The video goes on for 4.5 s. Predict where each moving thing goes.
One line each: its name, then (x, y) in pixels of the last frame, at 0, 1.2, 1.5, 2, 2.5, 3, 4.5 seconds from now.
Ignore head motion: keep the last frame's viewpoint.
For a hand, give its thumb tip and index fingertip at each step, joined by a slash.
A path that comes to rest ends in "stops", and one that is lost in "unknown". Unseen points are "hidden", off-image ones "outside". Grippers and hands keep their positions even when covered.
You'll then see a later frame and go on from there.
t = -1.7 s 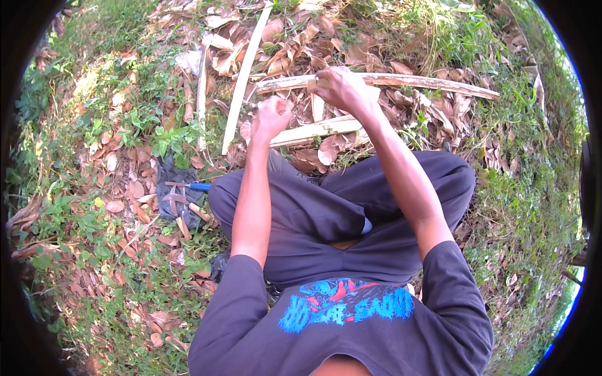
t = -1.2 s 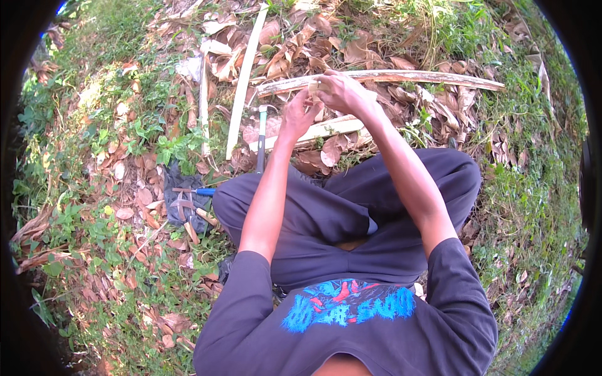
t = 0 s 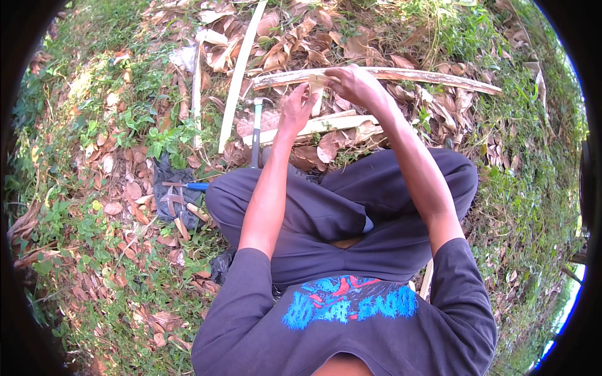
green-handled claw hammer: (256, 133) (260, 107) (274, 101) (280, 103) (264, 95) (252, 97) (270, 109)
L-shaped pair of short wooden slats: (319, 86) (314, 83) (312, 83) (308, 84) (299, 87) (299, 88) (304, 87)
left hand: (319, 95)/(309, 85) (260, 111)/(264, 121) (277, 109)/(276, 118) (279, 110)/(275, 120) (263, 106)/(260, 116) (261, 108)/(260, 118) (271, 107)/(268, 118)
right hand: (325, 82)/(325, 74) (319, 77)/(321, 75) (319, 80)/(321, 76) (315, 81)/(317, 76) (301, 84)/(306, 80) (305, 83)/(305, 79) (312, 81)/(312, 77)

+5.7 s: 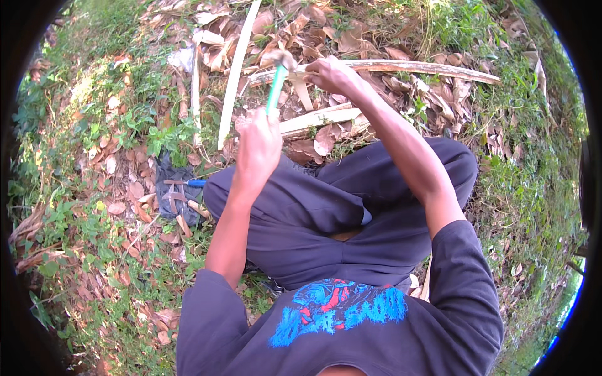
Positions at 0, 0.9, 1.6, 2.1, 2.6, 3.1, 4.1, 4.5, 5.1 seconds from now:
green-handled claw hammer: (272, 105) (250, 86) (243, 115) (261, 143) (299, 129) (300, 137) (367, 141) stops
L-shaped pair of short wooden slats: (299, 80) (298, 79) (300, 84) (329, 73) (333, 64) (301, 65) (293, 72) (286, 68) (261, 56)
left hand: (273, 104)/(266, 112) (267, 97)/(263, 105) (252, 120)/(257, 130) (269, 139)/(274, 150) (310, 134)/(300, 129) (301, 81)/(286, 64) (286, 84)/(284, 75) (275, 71)/(281, 65) (263, 63)/(275, 65)
right hand: (305, 76)/(306, 70) (306, 79)/(308, 73) (308, 84)/(314, 79) (338, 82)/(344, 65) (352, 65)/(347, 49) (315, 63)/(302, 45) (365, 156)/(373, 162) (364, 165)/(371, 169) (366, 166)/(375, 172)

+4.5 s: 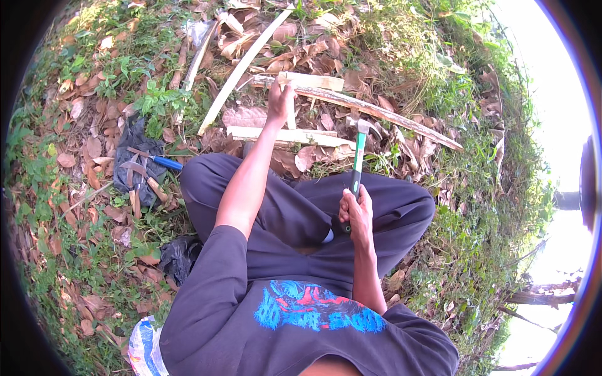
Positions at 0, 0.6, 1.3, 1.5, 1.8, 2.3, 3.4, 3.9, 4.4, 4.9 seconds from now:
green-handled claw hammer: (357, 167) (363, 167) (435, 131) (436, 133) (443, 131) (391, 93) (369, 98) (377, 105) (366, 115) (367, 117)
L-shaped pair of short wooden slats: (299, 83) (296, 63) (349, 105) (355, 113) (356, 104) (324, 77) (314, 99) (325, 94) stops
left hand: (292, 82)/(294, 78) (298, 70)/(300, 76) (316, 78)/(349, 124) (326, 91)/(353, 137) (334, 98)/(355, 116) (302, 75)/(316, 69) (308, 108)/(306, 87) (324, 107)/(308, 89) stops
right hand: (346, 189)/(350, 194) (348, 189)/(354, 196) (408, 128)/(408, 120) (410, 129)/(414, 122) (409, 127)/(416, 119) (362, 92)/(373, 90) (345, 107)/(353, 104) (356, 107)/(362, 109) (353, 112)/(351, 111) (353, 112)/(350, 111)

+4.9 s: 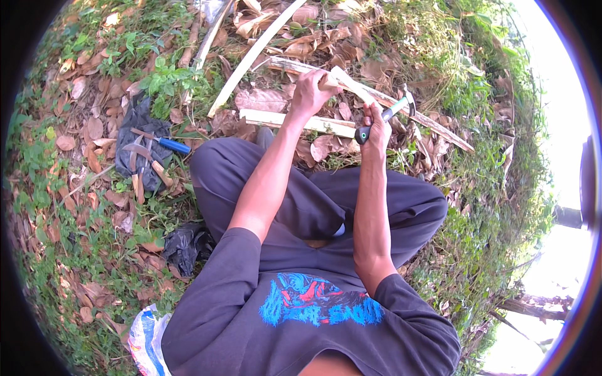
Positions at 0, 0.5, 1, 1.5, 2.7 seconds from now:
green-handled claw hammer: (390, 111) (390, 111) (391, 109) (383, 108) (399, 129)
L-shaped pair of short wooden slats: (344, 80) (343, 80) (341, 83) (330, 89) (336, 93)
left hand: (344, 92)/(325, 75) (344, 93)/(325, 73) (340, 93)/(326, 75) (325, 94)/(324, 71) (322, 91)/(321, 74)
right hand: (373, 104)/(370, 102) (371, 105)/(370, 103) (366, 106)/(368, 107) (357, 111)/(365, 110) (381, 127)/(382, 130)

